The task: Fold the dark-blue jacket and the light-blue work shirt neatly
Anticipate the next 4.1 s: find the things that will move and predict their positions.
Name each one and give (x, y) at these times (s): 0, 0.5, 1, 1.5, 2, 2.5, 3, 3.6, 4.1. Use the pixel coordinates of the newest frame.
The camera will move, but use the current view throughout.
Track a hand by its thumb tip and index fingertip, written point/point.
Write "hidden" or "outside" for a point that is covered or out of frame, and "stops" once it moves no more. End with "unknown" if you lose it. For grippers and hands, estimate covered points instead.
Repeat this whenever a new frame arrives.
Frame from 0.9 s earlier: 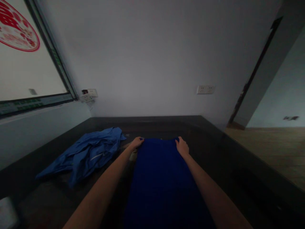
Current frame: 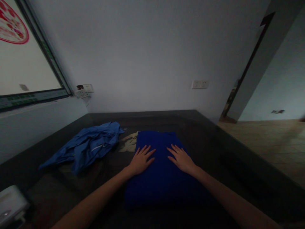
left hand: (154, 160)/(155, 150) (150, 158)/(153, 151) (136, 170)/(137, 167) (129, 195)/(128, 193) (133, 189)/(128, 178) (132, 192)/(133, 181) (127, 194)/(133, 183) (132, 180)/(140, 171) (157, 186)/(163, 173)
right hand: (168, 158)/(167, 149) (178, 156)/(177, 148) (207, 169)/(207, 171) (208, 194)/(209, 194) (203, 188)/(207, 195) (202, 188)/(207, 196) (206, 189)/(210, 198) (215, 181)/(209, 175) (163, 182)/(161, 170)

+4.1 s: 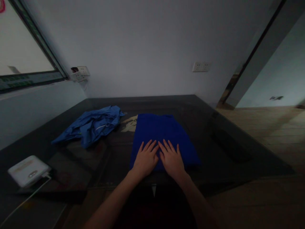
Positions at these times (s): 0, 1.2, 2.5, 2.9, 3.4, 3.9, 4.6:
left hand: (156, 154)/(161, 145) (131, 145)/(132, 137) (128, 168)/(129, 157) (129, 169)/(132, 159) (129, 166)/(133, 155) (127, 176)/(131, 159) (127, 171)/(129, 161)
right hand: (161, 152)/(159, 143) (173, 135)/(176, 127) (135, 121)/(137, 117) stops

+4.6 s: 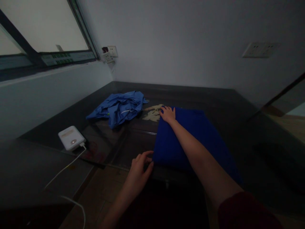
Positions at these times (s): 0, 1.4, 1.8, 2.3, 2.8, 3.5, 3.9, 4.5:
left hand: (151, 162)/(154, 152) (177, 166)/(180, 150) (207, 177)/(208, 160) (226, 196)/(228, 174) (238, 198)/(236, 172) (237, 193)/(250, 182) unknown
right hand: (160, 111)/(161, 108) (161, 111)/(161, 107) (181, 104)/(179, 100) (190, 116)/(191, 112) (203, 117)/(200, 111) (220, 124)/(219, 117) (233, 146)/(228, 141) (232, 151)/(226, 151)

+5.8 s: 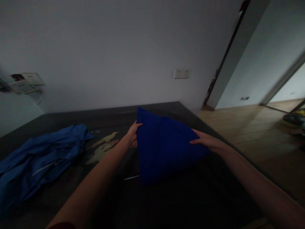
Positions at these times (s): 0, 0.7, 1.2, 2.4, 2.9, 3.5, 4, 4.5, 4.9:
dark-blue jacket: (166, 145) (191, 130) stops
left hand: (144, 125)/(143, 117) (168, 115)/(167, 110) (171, 118)/(169, 113) (193, 147)/(195, 140) (194, 149)/(196, 140) (194, 150)/(197, 142) (194, 149)/(197, 139) (194, 148)/(196, 140) (192, 150)/(195, 142)
right hand: (189, 143)/(183, 129) (215, 128)/(207, 121) (214, 131)/(208, 126) (195, 123)/(194, 121) (183, 118)/(186, 115) (161, 117)/(162, 113) (161, 117)/(164, 112) (166, 113)/(167, 111) (178, 123)/(179, 120)

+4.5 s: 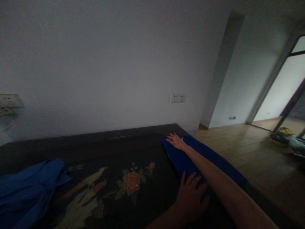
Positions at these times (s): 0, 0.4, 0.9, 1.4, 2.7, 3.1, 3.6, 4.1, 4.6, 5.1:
light-blue work shirt: (29, 191) (29, 191) (29, 191) (29, 191) (29, 191) (29, 191) outside outside outside outside
left hand: (212, 199)/(211, 184) (209, 200)/(209, 186) (210, 198)/(209, 184) (210, 198)/(209, 184) (92, 214)/(103, 203) outside outside outside outside/(45, 225) outside/(82, 221)
right hand: (166, 140)/(167, 137) (181, 153)/(181, 147) (181, 143)/(183, 140) (185, 141)/(188, 139) outside/(131, 224) outside/(40, 214) outside/(36, 189) outside (106, 220)/(107, 194) (155, 217)/(162, 185)

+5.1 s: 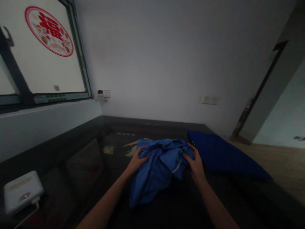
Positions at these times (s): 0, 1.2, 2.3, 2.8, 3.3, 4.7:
light-blue work shirt: (160, 165) (162, 165) (164, 165) (167, 167) (166, 163) (143, 168)
left hand: (149, 157)/(147, 148) (143, 156)/(144, 144) (141, 152)/(143, 145) (149, 162)/(151, 158) (130, 145)/(130, 141) (182, 181)/(188, 176)
right hand: (183, 153)/(188, 146) (208, 150)/(205, 152) unknown

